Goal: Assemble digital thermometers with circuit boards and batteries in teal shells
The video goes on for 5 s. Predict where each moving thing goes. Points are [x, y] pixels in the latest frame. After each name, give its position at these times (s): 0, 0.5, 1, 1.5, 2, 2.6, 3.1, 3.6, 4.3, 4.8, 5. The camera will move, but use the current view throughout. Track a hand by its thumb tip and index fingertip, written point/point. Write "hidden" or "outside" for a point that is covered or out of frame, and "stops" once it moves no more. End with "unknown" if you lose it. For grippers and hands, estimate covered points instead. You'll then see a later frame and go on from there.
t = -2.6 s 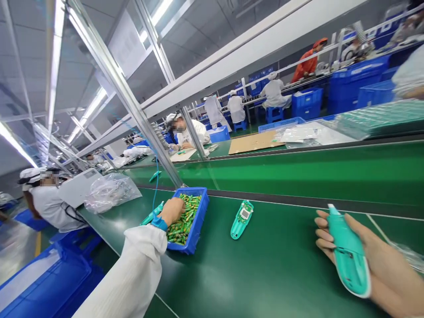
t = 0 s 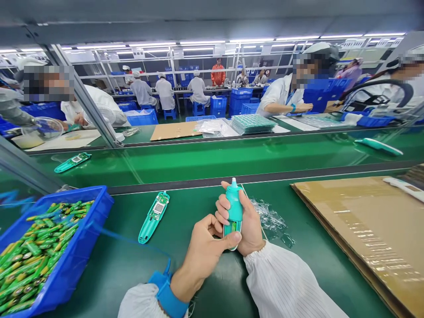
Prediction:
teal and white thermometer: [233, 212] [230, 214] [226, 159] [259, 152] stops
teal thermometer shell with circuit board: [154, 217] [154, 217] [151, 215] [180, 199] [203, 211] [193, 200] [194, 202] [201, 205] [203, 197] [207, 199] [208, 198]
white thermometer front cover: hidden hidden hidden hidden hidden hidden outside outside [206, 202] [211, 204] [212, 203]
left hand: [241, 231]/[221, 234] [230, 224]/[220, 226] [163, 203]/[158, 196] [189, 201]/[185, 191] [206, 220]/[208, 209] [201, 209]/[196, 193] [206, 205]/[202, 197] [200, 198]/[208, 200] [201, 205]/[201, 190] [208, 207]/[208, 194] [205, 206]/[203, 194]
right hand: [238, 189]/[224, 183] [231, 187]/[222, 186] [220, 162]/[225, 152] [211, 179]/[213, 174] [211, 199]/[214, 190] [240, 203]/[243, 209] outside outside [210, 198]/[210, 193] [214, 202]/[212, 190] [214, 202]/[211, 188]

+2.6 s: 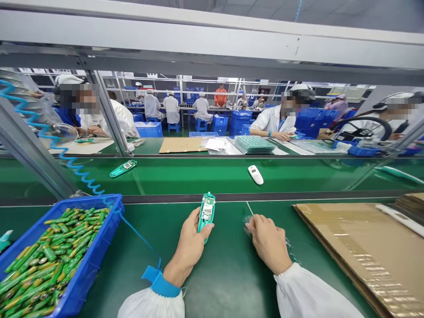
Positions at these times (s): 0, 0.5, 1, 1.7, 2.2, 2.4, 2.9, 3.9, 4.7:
teal thermometer shell with circuit board: [207, 215] [210, 216] [218, 220] [217, 212] [221, 214] [223, 213] [222, 216] [222, 216] [234, 213]
teal thermometer shell with circuit board: [123, 168] [123, 168] [123, 168] [123, 168] [123, 168] [123, 168] [123, 168] [123, 168] [193, 168]
white thermometer front cover: hidden outside outside [221, 217] [225, 219] [226, 219] [227, 221] [228, 216] [232, 217]
left hand: [214, 223]/[208, 208] [221, 220]/[215, 212] [217, 212]/[221, 215] [214, 220]/[214, 205] [222, 222]/[220, 209] [218, 221]/[215, 209] [220, 222]/[219, 214] [222, 224]/[222, 211] [197, 172]/[193, 170]
right hand: [249, 221]/[251, 227] outside [421, 253]/outside [225, 213]/[222, 209] [228, 218]/[223, 206] [228, 218]/[223, 204] [228, 217]/[223, 205] [231, 213]/[225, 204] [251, 201]/[237, 203]

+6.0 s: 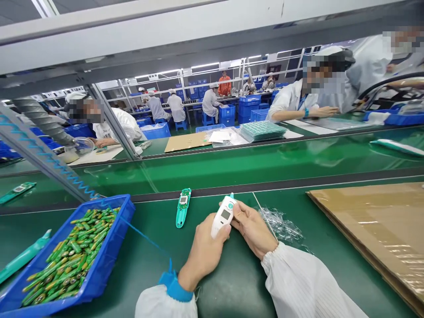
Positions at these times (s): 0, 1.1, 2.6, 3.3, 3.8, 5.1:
teal thermometer shell with circuit board: [223, 214] [242, 217] [239, 212] [234, 172] [264, 162] [264, 162]
teal thermometer shell with circuit board: [183, 208] [183, 208] [183, 208] [182, 203] [192, 208] [186, 199]
white thermometer front cover: [223, 217] [250, 227] hidden [234, 170] [263, 160] [263, 160]
left hand: [230, 224]/[230, 222] [112, 215]/[104, 223] [246, 234]/[229, 242] [182, 208]/[179, 204] [187, 207]/[191, 210] [197, 199]/[195, 196]
right hand: [231, 202]/[222, 201] [240, 197]/[228, 200] [245, 197]/[227, 199] [234, 179]/[236, 169] [211, 194]/[211, 194] unknown

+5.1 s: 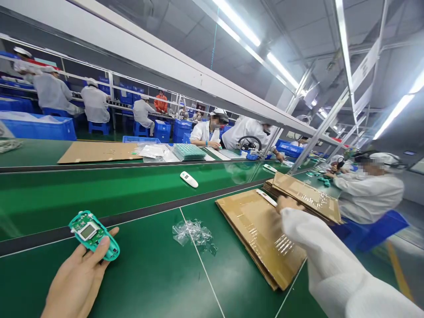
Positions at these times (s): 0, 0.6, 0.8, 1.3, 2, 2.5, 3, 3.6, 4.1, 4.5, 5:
teal thermometer shell with circuit board: [94, 236] [121, 239] [128, 232] [141, 235] [147, 233] [146, 236] [151, 232] [153, 230] [152, 239] [151, 241] [151, 243]
teal thermometer shell with circuit board: outside outside outside outside outside outside outside [55, 262] stops
white thermometer front cover: hidden [228, 203] [162, 237] [146, 244] [157, 233] [148, 245] [150, 243] [153, 234] [154, 244] [152, 246] [153, 248]
left hand: [112, 232]/[109, 228] [117, 234]/[134, 236] [129, 237]/[133, 228] [140, 246]/[144, 232] [139, 247]/[144, 233] [104, 214]/[105, 212] unknown

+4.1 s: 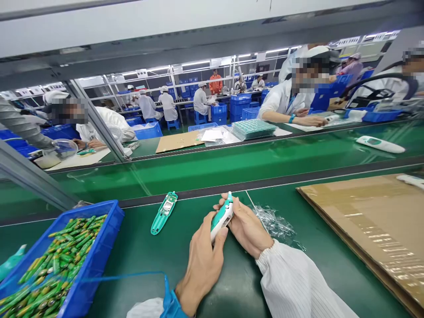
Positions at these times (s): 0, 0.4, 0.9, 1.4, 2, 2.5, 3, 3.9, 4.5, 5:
teal thermometer shell with circuit board: [221, 216] [221, 217] [222, 219] [224, 216] [214, 219] [231, 226] [235, 227] [243, 217] [240, 222] [241, 217]
white thermometer front cover: [224, 220] [222, 221] [223, 222] [225, 219] [214, 221] [235, 229] hidden hidden hidden hidden
green and gold batteries: hidden hidden hidden hidden hidden hidden [104, 216] [227, 225] [234, 229] [240, 232]
left hand: [223, 227]/[222, 212] [224, 225]/[223, 219] [224, 228]/[220, 210] [221, 229]/[221, 212] [220, 227]/[219, 221] [97, 236]/[106, 238] [110, 222]/[112, 222] [229, 228]/[231, 233] [215, 220]/[219, 220] [245, 238]/[244, 250]
right hand: [235, 196]/[222, 196] [235, 198]/[222, 198] [234, 199]/[223, 198] [233, 201]/[225, 205] [221, 207]/[212, 206] [223, 209]/[222, 208] [232, 197]/[223, 198] [245, 190]/[234, 188] [240, 193]/[229, 192] [246, 191]/[233, 189]

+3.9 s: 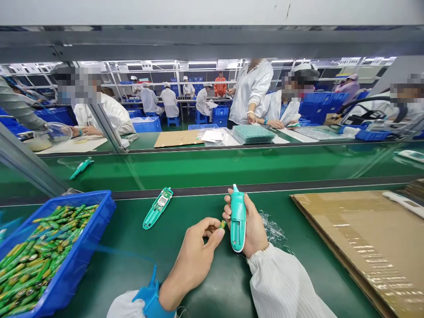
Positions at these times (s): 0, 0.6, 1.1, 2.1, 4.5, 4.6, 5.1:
teal thermometer shell with circuit board: [237, 219] [233, 224] [236, 218] [215, 173] [242, 162] stops
teal thermometer shell with circuit board: [158, 208] [158, 208] [158, 208] [161, 204] [193, 203] [194, 198] [209, 213]
white thermometer front cover: hidden hidden hidden [214, 172] [241, 160] stops
white thermometer front cover: [404, 203] [404, 203] [404, 203] hidden [318, 190] [252, 201] [203, 216]
green and gold batteries: [222, 225] [228, 229] [234, 233] hidden hidden hidden hidden
left hand: [224, 229]/[225, 233] [209, 219]/[214, 220] [238, 239]/[237, 251] [157, 209]/[155, 204] [186, 200]/[194, 198] [190, 202]/[193, 196] [189, 197]/[192, 196]
right hand: [242, 192]/[231, 189] [237, 194]/[225, 193] [243, 193]/[230, 190] [213, 182]/[220, 169] [297, 178]/[301, 178] [262, 192]/[265, 186] [213, 207]/[216, 200]

